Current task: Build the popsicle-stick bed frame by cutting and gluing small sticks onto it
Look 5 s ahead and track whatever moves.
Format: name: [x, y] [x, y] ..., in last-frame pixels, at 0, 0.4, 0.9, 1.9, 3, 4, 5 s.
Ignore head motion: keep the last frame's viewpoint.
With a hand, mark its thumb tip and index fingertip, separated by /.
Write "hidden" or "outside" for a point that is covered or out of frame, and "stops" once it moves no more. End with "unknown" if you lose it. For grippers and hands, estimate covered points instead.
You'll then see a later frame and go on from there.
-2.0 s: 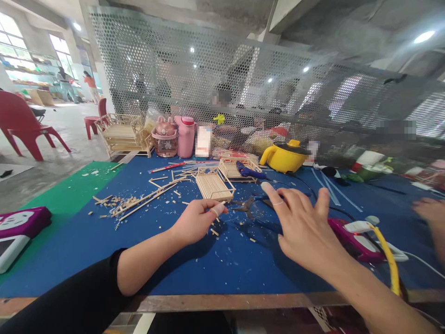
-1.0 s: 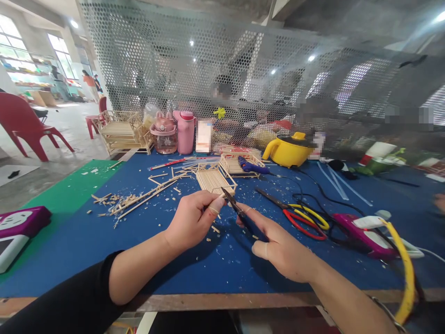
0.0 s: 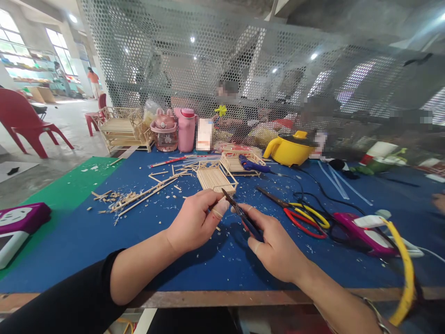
blue-handled cutting pliers: [241, 214] [238, 222] [244, 216] [263, 177] [240, 197] [236, 203] [236, 204]
short wooden stick: [225, 197] [220, 205] [228, 201] [192, 204] hidden hidden hidden
short wooden stick: hidden hidden hidden hidden [215, 188] [222, 193] [224, 195]
left hand: [227, 202]/[226, 212] [221, 196]/[224, 209] [228, 203]/[225, 218] [187, 206]/[193, 204] [214, 184]/[212, 197] [221, 189]/[218, 204] [222, 193]/[217, 210]
right hand: [249, 235]/[227, 204] [247, 244]/[228, 236] [254, 240]/[230, 200] [254, 195]/[250, 173] [250, 214]/[232, 186] [248, 223]/[224, 196] [248, 226]/[222, 195]

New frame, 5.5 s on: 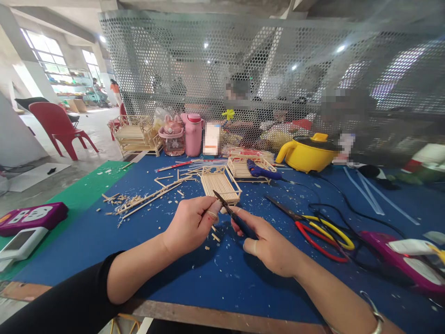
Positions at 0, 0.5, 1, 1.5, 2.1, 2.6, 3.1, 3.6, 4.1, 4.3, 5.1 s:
blue-handled cutting pliers: [234, 215] [236, 216] [233, 219] [237, 220] [233, 217] [230, 213] [245, 201] [233, 211] [249, 202] [263, 190] [265, 220]
short wooden stick: [221, 204] [226, 212] [226, 213] [223, 207] hidden hidden hidden [217, 204] [196, 205] [190, 205] hidden
left hand: [220, 204]/[215, 222] [226, 207]/[231, 206] [222, 206]/[230, 211] [223, 204]/[228, 215] [222, 208]/[216, 224] [222, 208]/[206, 230] [207, 194]/[199, 212] [218, 205]/[216, 208] [201, 198]/[200, 199] [185, 203]/[188, 204] [188, 184]/[190, 176]
right hand: [246, 241]/[219, 208] [245, 238]/[219, 214] [245, 243]/[229, 234] [246, 242]/[237, 240] [244, 237]/[225, 211] [246, 230]/[235, 203] [248, 224]/[233, 202] [244, 232]/[226, 211] [249, 229]/[232, 207] [259, 214]/[248, 192] [285, 235]/[259, 196]

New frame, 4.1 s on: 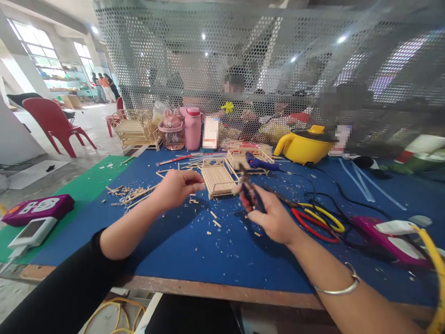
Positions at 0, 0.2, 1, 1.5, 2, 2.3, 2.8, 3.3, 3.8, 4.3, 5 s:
blue-handled cutting pliers: [249, 189] [262, 178] [264, 206] [332, 200] [253, 210] [247, 215] [254, 213] [318, 190] [281, 207] [271, 207] [259, 207]
left hand: [204, 186]/[203, 188] [188, 193]/[190, 194] [191, 174]/[192, 167] [198, 175]/[201, 168] [211, 188]/[216, 185] [232, 210]/[232, 194] [221, 203]/[218, 199] [130, 139]/[125, 132] [217, 205]/[226, 205] [219, 204]/[220, 191] [215, 197]/[226, 184]
right hand: [249, 213]/[234, 194] [258, 201]/[248, 181] [283, 219]/[258, 184] [306, 221]/[290, 178] [290, 225]/[265, 182] [282, 224]/[254, 187] [292, 221]/[265, 182] [318, 215]/[331, 169] [288, 234]/[275, 193] [275, 226]/[272, 197] [253, 213]/[267, 189]

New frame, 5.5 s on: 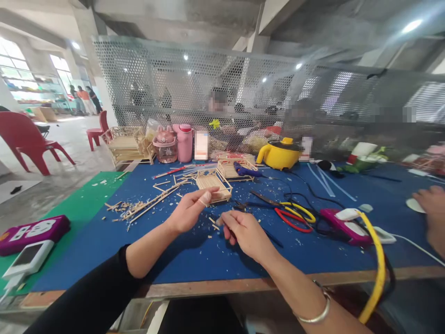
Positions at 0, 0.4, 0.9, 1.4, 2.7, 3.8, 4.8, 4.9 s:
blue-handled cutting pliers: [252, 211] [252, 211] [252, 211] [242, 186] [232, 221] [234, 224] [250, 214] [255, 212]
short wooden stick: hidden hidden hidden hidden [216, 198] [219, 201] [181, 174] hidden
left hand: [209, 191]/[218, 188] [209, 216]/[214, 213] [212, 203]/[211, 213] [226, 210]/[227, 224] [214, 196]/[213, 210] [218, 204]/[218, 215] [178, 175]/[179, 185] [186, 184]/[184, 192]
right hand: [222, 212]/[218, 227] [280, 291]/[265, 250] [263, 221]/[262, 225] [251, 207]/[259, 225] [246, 251]/[225, 207] [242, 244]/[221, 209] [259, 233]/[249, 204] [261, 228]/[254, 202]

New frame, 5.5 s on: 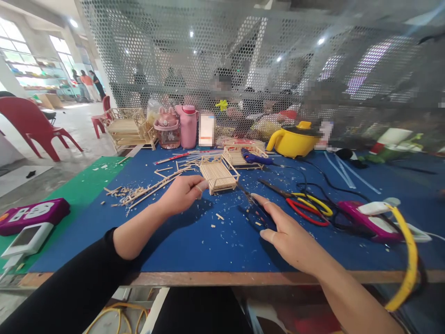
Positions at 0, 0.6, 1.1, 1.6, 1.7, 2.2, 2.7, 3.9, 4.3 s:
blue-handled cutting pliers: [258, 210] [237, 213] [245, 207] [236, 212] [236, 213] [237, 213] [238, 214] [255, 208] [257, 195]
short wooden stick: hidden [220, 187] [213, 183] [219, 189] [219, 190] [220, 191] [220, 193] [198, 194] hidden
left hand: [207, 183]/[206, 192] [216, 191]/[212, 207] [212, 186]/[210, 203] [217, 193]/[211, 208] [217, 195]/[211, 211] [219, 196]/[212, 211] [221, 198]/[213, 214] [204, 185]/[204, 189] [201, 202]/[198, 201]
right hand: [263, 228]/[251, 195] [250, 248]/[228, 201] [255, 247]/[236, 199] [251, 248]/[228, 198] [250, 246]/[227, 198] [253, 249]/[229, 199] [243, 240]/[226, 199] [257, 223]/[244, 206] [248, 196]/[261, 180]

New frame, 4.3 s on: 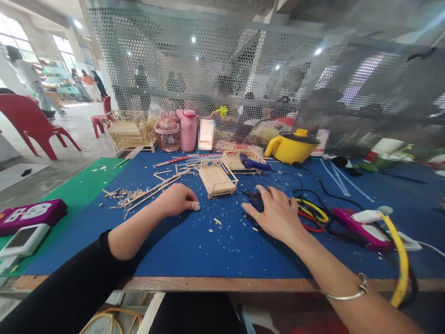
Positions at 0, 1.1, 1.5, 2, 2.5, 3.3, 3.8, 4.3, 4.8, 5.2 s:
blue-handled cutting pliers: [254, 199] [252, 194] [251, 192] [251, 192] hidden hidden hidden hidden hidden [260, 210]
short wooden stick: hidden hidden [199, 208] [200, 210] [217, 195] [215, 189] [213, 190] [212, 191] [212, 194] [214, 197]
left hand: [199, 206]/[197, 204] [197, 201]/[200, 204] [191, 191]/[193, 193] [194, 208]/[197, 212] [221, 196]/[217, 200] [212, 198]/[213, 189] [212, 192]/[214, 192] [211, 192]/[213, 192] [213, 196]/[212, 197] [216, 198]/[215, 201]
right hand: [246, 201]/[259, 185] [235, 187]/[229, 183] [221, 216]/[217, 218] [223, 204]/[220, 207] [222, 196]/[217, 191] [222, 189]/[216, 185] [218, 188]/[213, 188] [216, 190]/[211, 189] [223, 195]/[215, 193] [253, 210]/[260, 209]

